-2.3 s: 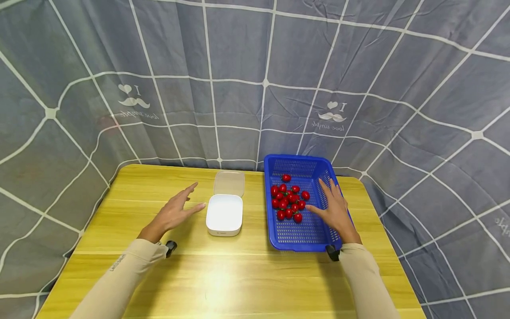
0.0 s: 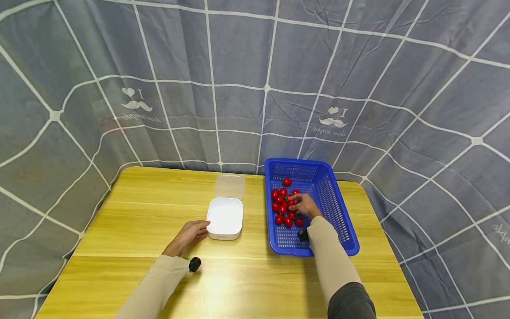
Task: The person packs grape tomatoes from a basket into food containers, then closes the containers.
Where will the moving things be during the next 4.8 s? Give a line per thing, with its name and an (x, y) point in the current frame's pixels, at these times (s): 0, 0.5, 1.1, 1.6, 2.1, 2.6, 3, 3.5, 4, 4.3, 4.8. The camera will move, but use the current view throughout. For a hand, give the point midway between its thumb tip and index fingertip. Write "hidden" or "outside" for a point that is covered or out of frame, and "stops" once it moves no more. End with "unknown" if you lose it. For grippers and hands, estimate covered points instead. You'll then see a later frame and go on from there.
red grape tomato: (292, 203) (293, 198) (291, 194) (279, 191) (250, 197) (227, 211) (219, 218) (216, 223) (222, 229) stops
right hand: (288, 206) (290, 200) (286, 194) (274, 191) (246, 197) (223, 211) (214, 220) (212, 225) (221, 213) (241, 199) (276, 195)

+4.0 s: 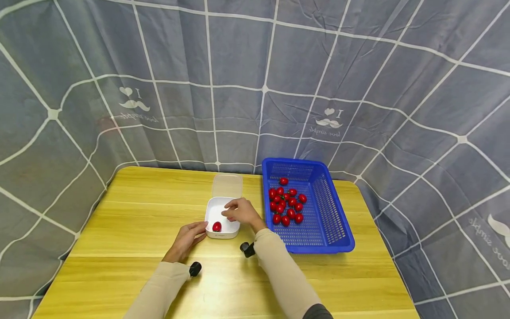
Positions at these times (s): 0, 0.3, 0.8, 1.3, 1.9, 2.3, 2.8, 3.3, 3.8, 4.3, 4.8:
red grape tomato: (280, 208) (280, 208) (280, 208) (280, 208) (278, 210) (276, 210) (274, 211) (274, 204) (274, 198) (262, 194) (242, 197)
right hand: (220, 212) (239, 198) (274, 194) (283, 202) (274, 210) (271, 216) (271, 213) (270, 205) (270, 199) (258, 194) (238, 198)

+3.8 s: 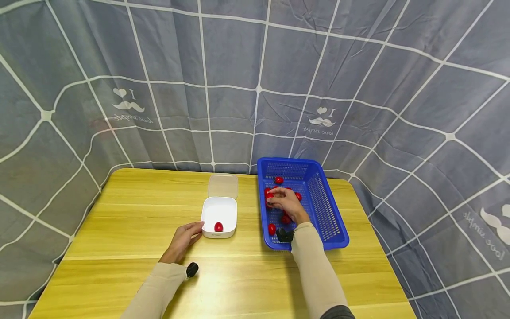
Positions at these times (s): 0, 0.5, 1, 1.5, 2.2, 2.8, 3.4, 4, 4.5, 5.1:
red grape tomato: (269, 197) (258, 192) (238, 196) (221, 206) (213, 217) (207, 227) stops
right hand: (265, 197) (253, 193) (234, 197) (216, 207) (207, 219) (214, 209) (247, 196) (267, 200) (271, 214) (268, 225)

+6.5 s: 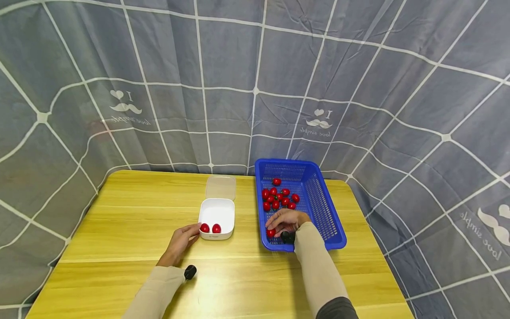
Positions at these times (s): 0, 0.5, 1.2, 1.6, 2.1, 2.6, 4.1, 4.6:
red grape tomato: (271, 233) (270, 215) (256, 204) (238, 204) (224, 209) (214, 215) (208, 215) (208, 215)
right hand: (265, 230) (266, 211) (254, 200) (236, 201) (220, 205) (210, 212) (244, 186) (266, 194)

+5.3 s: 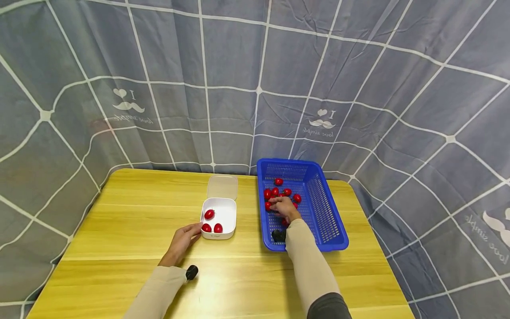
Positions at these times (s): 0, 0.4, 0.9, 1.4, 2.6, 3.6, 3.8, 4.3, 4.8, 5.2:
red grape tomato: (269, 206) (269, 208) (270, 212) (269, 207) (259, 195) (223, 210) (219, 214) (216, 217) (212, 221) (212, 221)
right hand: (267, 205) (266, 208) (264, 212) (265, 204) (256, 193) (219, 209) (215, 211) (212, 215) (217, 209) (235, 195)

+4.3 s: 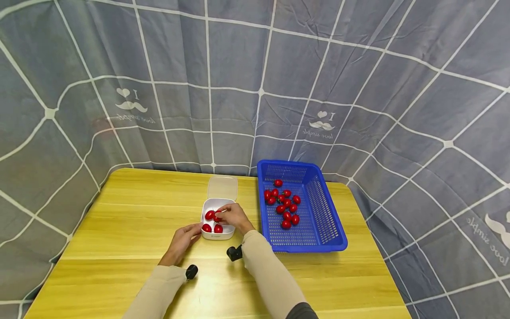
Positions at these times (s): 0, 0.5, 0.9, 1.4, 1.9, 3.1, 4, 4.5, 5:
red grape tomato: (271, 201) (271, 201) (271, 201) (271, 201) (271, 201) (269, 198) (269, 195) (264, 191) (247, 193)
right hand: (213, 215) (218, 209) (235, 195) (260, 188) (271, 190) (265, 195) (267, 192) (261, 188) (244, 192)

